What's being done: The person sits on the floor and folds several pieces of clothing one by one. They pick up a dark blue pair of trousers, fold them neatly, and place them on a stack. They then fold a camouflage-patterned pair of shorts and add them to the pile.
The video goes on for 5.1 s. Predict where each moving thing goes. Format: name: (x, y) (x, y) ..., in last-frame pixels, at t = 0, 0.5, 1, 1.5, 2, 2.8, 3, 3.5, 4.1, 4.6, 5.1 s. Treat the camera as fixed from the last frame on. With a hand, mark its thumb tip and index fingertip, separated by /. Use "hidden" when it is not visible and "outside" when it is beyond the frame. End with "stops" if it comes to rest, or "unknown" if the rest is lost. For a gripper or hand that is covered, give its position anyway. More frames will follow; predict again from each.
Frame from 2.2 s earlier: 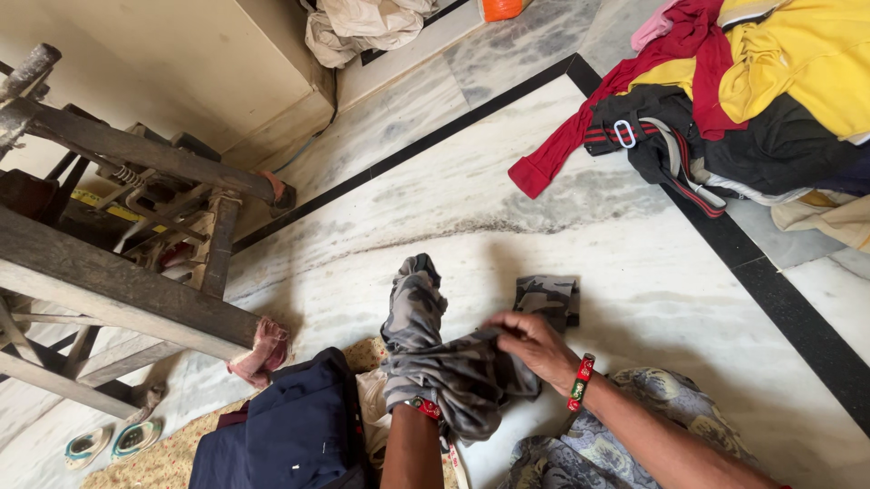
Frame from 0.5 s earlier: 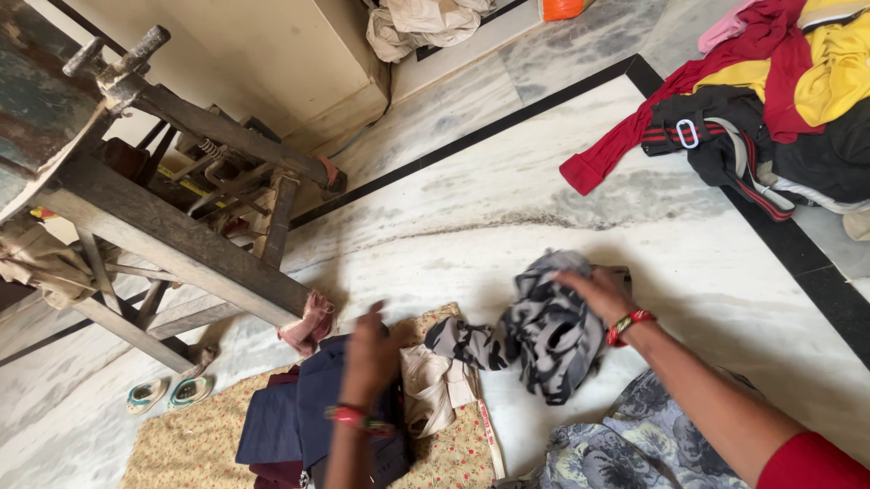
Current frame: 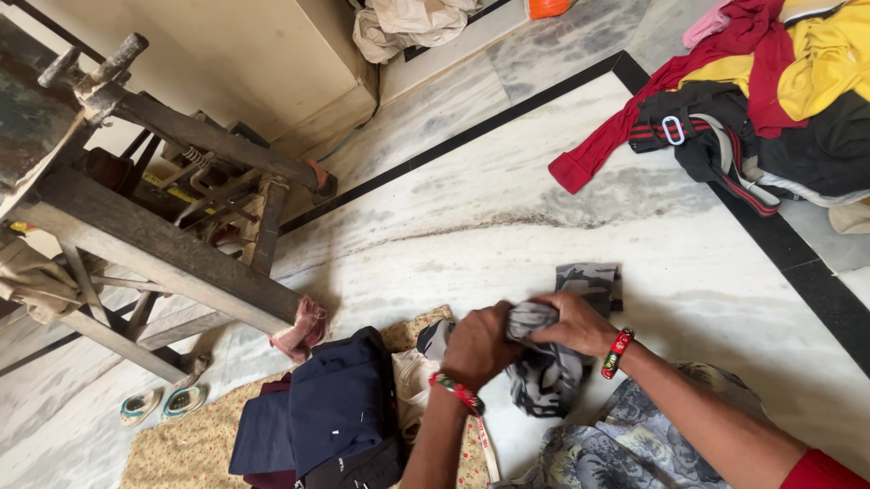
grey camouflage long-sleeve shirt: (546, 364) (502, 324) (540, 351) (535, 351) (529, 351) (548, 354) stops
left hand: (527, 340)/(514, 308) (434, 336)/(440, 328) (522, 342)/(501, 295) (528, 340)/(510, 326) (500, 309)/(491, 298) (541, 340)/(538, 315) (510, 324)/(500, 322) (537, 320)/(531, 307) (505, 317)/(495, 311) (527, 339)/(518, 316) (510, 322)/(491, 325)
right hand: (531, 339)/(521, 318) (570, 287)/(563, 271) (527, 322)/(516, 312) (557, 301)/(540, 284) (550, 312)/(548, 284) (558, 302)/(544, 285) (543, 310)/(532, 299) (560, 308)/(543, 301) (527, 331)/(520, 320) (538, 311)/(534, 308) (538, 314)/(537, 317)

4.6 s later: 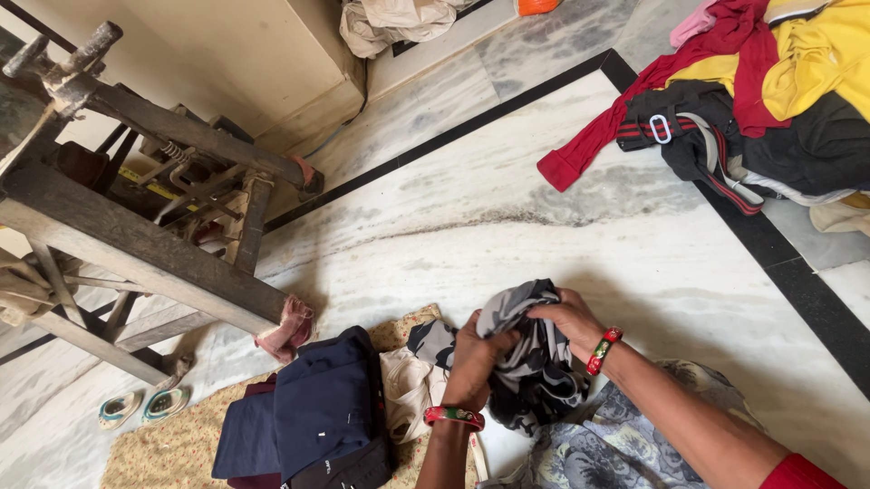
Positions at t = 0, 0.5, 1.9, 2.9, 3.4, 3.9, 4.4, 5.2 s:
grey camouflage long-sleeve shirt: (533, 353) (534, 356) (537, 352) (539, 356) (525, 359) (532, 356) (523, 361) (502, 331)
left hand: (518, 339)/(509, 316) (501, 322)/(482, 324) (501, 324)/(489, 319) (516, 334)/(497, 333) (504, 328)/(512, 327) (507, 323)/(499, 320) (491, 321)/(483, 326) (292, 356)/(302, 348)
right hand: (529, 310)/(525, 306) (529, 313)/(529, 316) (536, 319)/(534, 318) (526, 323)/(526, 316) (538, 328)/(544, 329) (532, 325)/(530, 328) (519, 332)/(506, 321) (560, 268)/(556, 268)

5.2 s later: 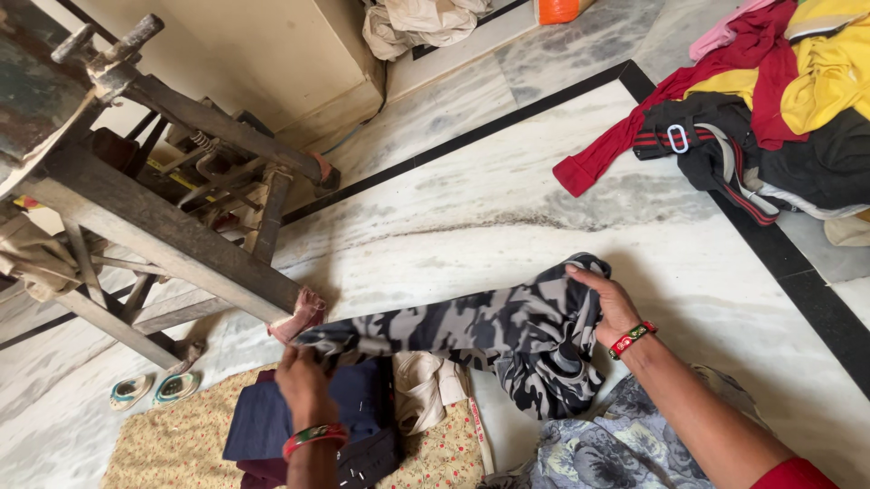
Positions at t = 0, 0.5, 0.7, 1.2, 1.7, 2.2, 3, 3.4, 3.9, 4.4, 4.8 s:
grey camouflage long-sleeve shirt: (514, 329) (500, 336) (480, 342) (417, 331) (380, 340) (412, 319) (421, 305) (411, 330) (408, 327) (420, 335) (422, 345)
left hand: (305, 343)/(314, 335) (227, 406)/(236, 397) (182, 420)/(190, 411) (19, 436)/(42, 429) outside/(11, 426) (387, 415)/(380, 387) (312, 319)/(310, 305) (292, 333)/(279, 298) (241, 341)/(259, 322) (282, 298)/(276, 271) (283, 314)/(258, 277)
right hand: (574, 269)/(569, 269) (579, 262)/(584, 271) (580, 242)/(588, 252) (555, 184)/(569, 178) (498, 124)/(478, 104) (345, 202)/(321, 187) (462, 165)/(474, 145) (473, 142)/(489, 175) (492, 163)/(519, 185) (529, 179)/(500, 190) (523, 215)/(526, 214)

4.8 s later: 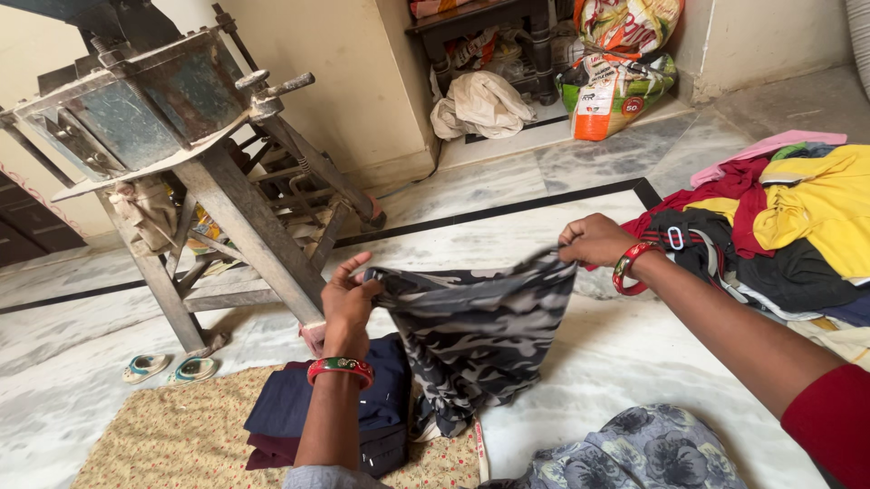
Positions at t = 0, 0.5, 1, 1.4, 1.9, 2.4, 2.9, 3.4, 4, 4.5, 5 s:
grey camouflage long-sleeve shirt: (473, 333) (465, 313) (466, 277) (457, 253) (466, 239) (474, 251) (505, 277) (495, 259) (498, 273) (543, 303) (539, 324)
left hand: (381, 283)/(369, 253) (352, 282)/(352, 267) (336, 249)/(352, 226) (319, 236)/(337, 211) (328, 235)/(347, 211) (334, 235)/(348, 226) (460, 281)/(397, 244) (406, 256)/(394, 262) (397, 227)/(396, 212) (466, 289)/(479, 260) (530, 387)/(523, 385)
right hand: (563, 256)/(565, 255) (585, 209)/(572, 216) (585, 168)/(556, 158) (593, 137)/(557, 117) (588, 111)/(559, 98) (596, 137)/(568, 130) (525, 166)/(493, 157) (541, 145)/(533, 118) (596, 143)/(581, 134) (543, 234)/(542, 202) (610, 366)/(593, 354)

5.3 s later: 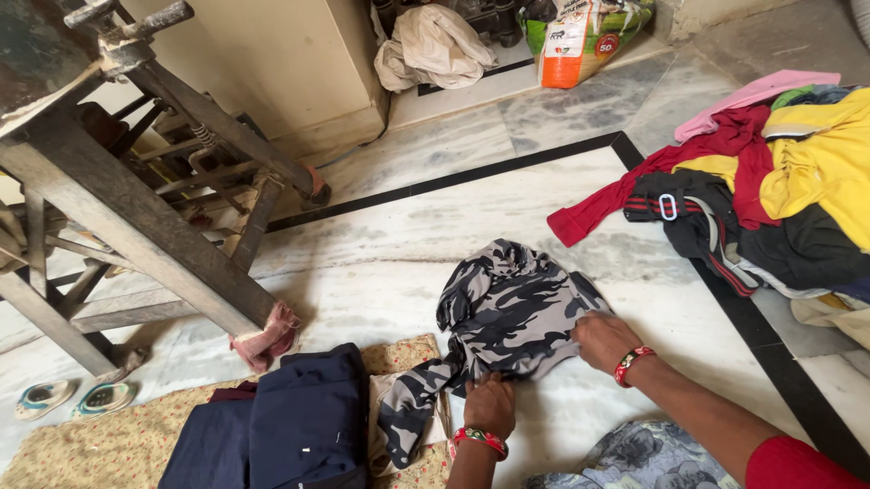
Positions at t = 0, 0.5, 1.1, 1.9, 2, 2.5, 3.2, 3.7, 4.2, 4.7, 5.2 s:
grey camouflage long-sleeve shirt: (514, 315) (519, 278) (486, 270) (466, 340) (465, 336) (497, 333) (556, 244) (593, 275) (529, 334) (503, 356) (503, 356)
left hand: (502, 399)/(499, 392) (453, 312)/(461, 316) (337, 252)/(355, 224) (333, 268)/(346, 264) (340, 270)/(351, 274) (398, 286)/(393, 278) (492, 150)/(527, 121) (464, 266)/(480, 275) (397, 357)/(407, 368) (347, 342)/(357, 339) (238, 361)/(261, 358)
right hand: (587, 343)/(583, 342) (569, 230)/(569, 224) (574, 152)/(570, 136) (555, 222)/(548, 191) (546, 243)/(550, 192) (549, 215)/(525, 194) (610, 107)/(605, 93) (510, 301)/(510, 293) (435, 416)/(432, 391) (479, 357)/(475, 359) (509, 327)/(503, 329)

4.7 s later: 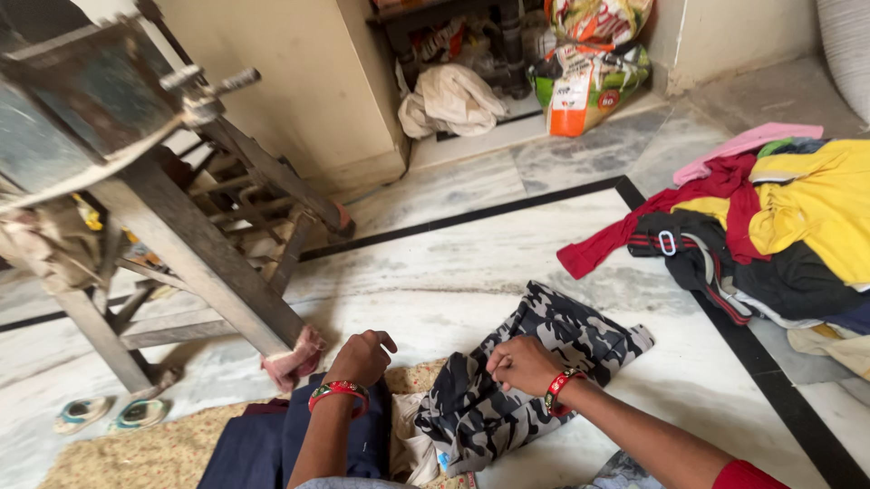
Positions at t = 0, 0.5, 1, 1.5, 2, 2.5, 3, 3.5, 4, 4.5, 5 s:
grey camouflage long-sleeve shirt: (546, 346) (546, 346) (546, 346) (546, 346) (546, 346) (521, 359) (518, 353) (517, 358) (531, 352) (529, 354) (526, 360)
left hand: (382, 353)/(390, 351) (300, 360)/(317, 360) outside (322, 395)/(317, 391) (461, 341)/(467, 341) (503, 370)/(472, 340) (503, 380)/(469, 350) (500, 382)/(458, 356) (501, 382)/(460, 354) (495, 370)/(463, 346) (469, 437)/(452, 431)
right hand: (498, 371)/(494, 372) (526, 341)/(520, 343) (560, 313)/(555, 318) (555, 305)/(552, 312) (545, 306)/(538, 310) (535, 301)/(516, 288) (531, 295)/(522, 296) (575, 320)/(569, 313) (641, 314)/(638, 308) (635, 321)/(637, 316) (628, 323)/(637, 316)

